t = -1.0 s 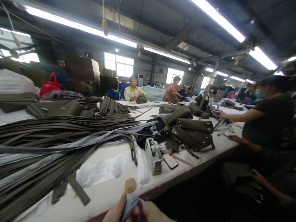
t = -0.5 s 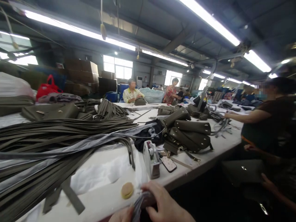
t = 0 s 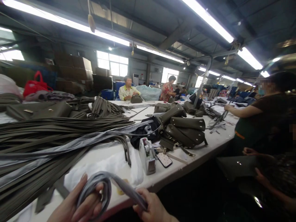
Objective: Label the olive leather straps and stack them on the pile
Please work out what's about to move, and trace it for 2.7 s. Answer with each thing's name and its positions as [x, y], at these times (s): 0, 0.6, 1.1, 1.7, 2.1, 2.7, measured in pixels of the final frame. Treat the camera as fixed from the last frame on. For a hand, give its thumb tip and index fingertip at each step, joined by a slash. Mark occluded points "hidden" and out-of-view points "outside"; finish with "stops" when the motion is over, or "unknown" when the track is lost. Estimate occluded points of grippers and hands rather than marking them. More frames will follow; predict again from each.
olive strap in clear plastic sleeve: [103, 182] [131, 200] [114, 187] [132, 199] [136, 199] outside
left hand: [91, 174]/[100, 189] [132, 202]/[129, 217] [103, 174]/[117, 187] [135, 206]/[139, 201] [125, 221]/[134, 204] outside
right hand: [136, 209]/[135, 196] [142, 196]/[142, 207] [129, 209]/[129, 213] [138, 193]/[130, 212] [138, 188]/[133, 193] outside

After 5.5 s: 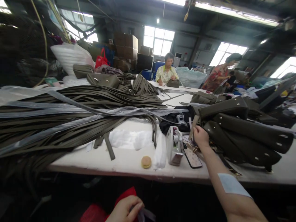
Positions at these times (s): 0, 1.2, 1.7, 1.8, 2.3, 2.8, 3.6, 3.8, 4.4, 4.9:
olive strap in clear plastic sleeve: [145, 215] outside outside outside outside outside outside outside outside outside
small paper label strip: [195, 123] [151, 150] [145, 157] [134, 187] outside outside outside outside [134, 215] [135, 214]
left hand: [142, 205]/[142, 214] [132, 217]/[137, 220] [130, 207]/[135, 218] [131, 207]/[135, 218] [129, 206]/[135, 218] [130, 213]/outside [130, 214]/outside outside outside [137, 218]/outside
right hand: [195, 129]/[194, 128] [157, 148]/[155, 147] [150, 162]/[149, 160] [139, 194]/[139, 189] outside outside outside outside [131, 212]/[133, 217] [139, 211]/[134, 214]

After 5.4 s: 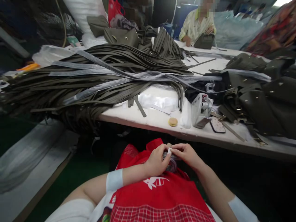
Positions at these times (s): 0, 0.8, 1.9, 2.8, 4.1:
olive strap in clear plastic sleeve: [170, 163] [177, 166] [172, 149] [174, 149] [169, 137]
small paper label strip: [169, 149] [174, 157] [174, 145] [176, 150] [168, 139]
left hand: [170, 154]/[169, 154] [176, 161]/[176, 153] [178, 143]/[177, 143] [180, 148]/[178, 146] [169, 138]/[169, 135]
right hand: [170, 151]/[168, 152] [174, 158]/[177, 158] [203, 132]/[200, 129] [206, 123]/[203, 126] [170, 141]/[172, 146]

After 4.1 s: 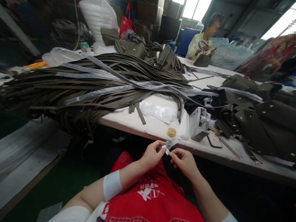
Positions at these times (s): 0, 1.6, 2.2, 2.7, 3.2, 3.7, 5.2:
olive strap in clear plastic sleeve: [166, 148] [208, 102] stops
olive strap in clear plastic sleeve: [129, 83] [129, 83] [136, 88] [153, 134] [152, 110] [170, 147] [177, 152]
left hand: [167, 149]/[168, 146] [156, 134]/[158, 126] [143, 89]/[143, 91] [172, 137]/[170, 142] [151, 109]/[157, 109] [173, 138]/[178, 147] [173, 139]/[174, 149]
right hand: [168, 153]/[170, 158] [210, 99]/[213, 96] unknown

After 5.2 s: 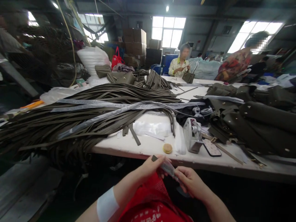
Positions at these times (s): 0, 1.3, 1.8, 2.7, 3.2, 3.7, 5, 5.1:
olive strap in clear plastic sleeve: [170, 170] [188, 162] [163, 162] [179, 163] [162, 143] [177, 167] [165, 161] [164, 159]
left hand: [167, 156]/[171, 166] [180, 172]/[177, 183] [166, 154]/[169, 146] [172, 159]/[171, 175] [163, 147]/[164, 146] [168, 149]/[171, 169] [161, 145]/[172, 154] [160, 147]/[170, 152]
right hand: [174, 169]/[175, 179] [194, 155]/[193, 164] [178, 194]/[171, 208] [189, 164]/[186, 159] unknown

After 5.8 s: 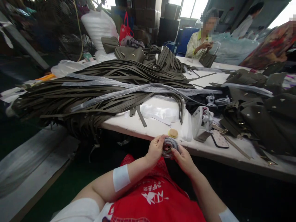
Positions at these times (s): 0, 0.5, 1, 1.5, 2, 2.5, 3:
olive strap in clear plastic sleeve: [169, 148] [163, 178] [160, 177] [165, 169] [158, 176] stops
small paper label strip: hidden hidden hidden [157, 119] [168, 110] [165, 170] hidden
left hand: [164, 135]/[168, 137] [167, 167]/[173, 164] [164, 165]/[164, 170] [164, 164]/[165, 168] [162, 164]/[162, 167] [162, 156]/[165, 166] [162, 161]/[164, 169]
right hand: [173, 149]/[169, 148] [165, 170]/[165, 175] [161, 122]/[161, 120] [161, 120]/[161, 122] [172, 117]/[171, 116] [171, 170]/[181, 182] [160, 171]/[166, 175]

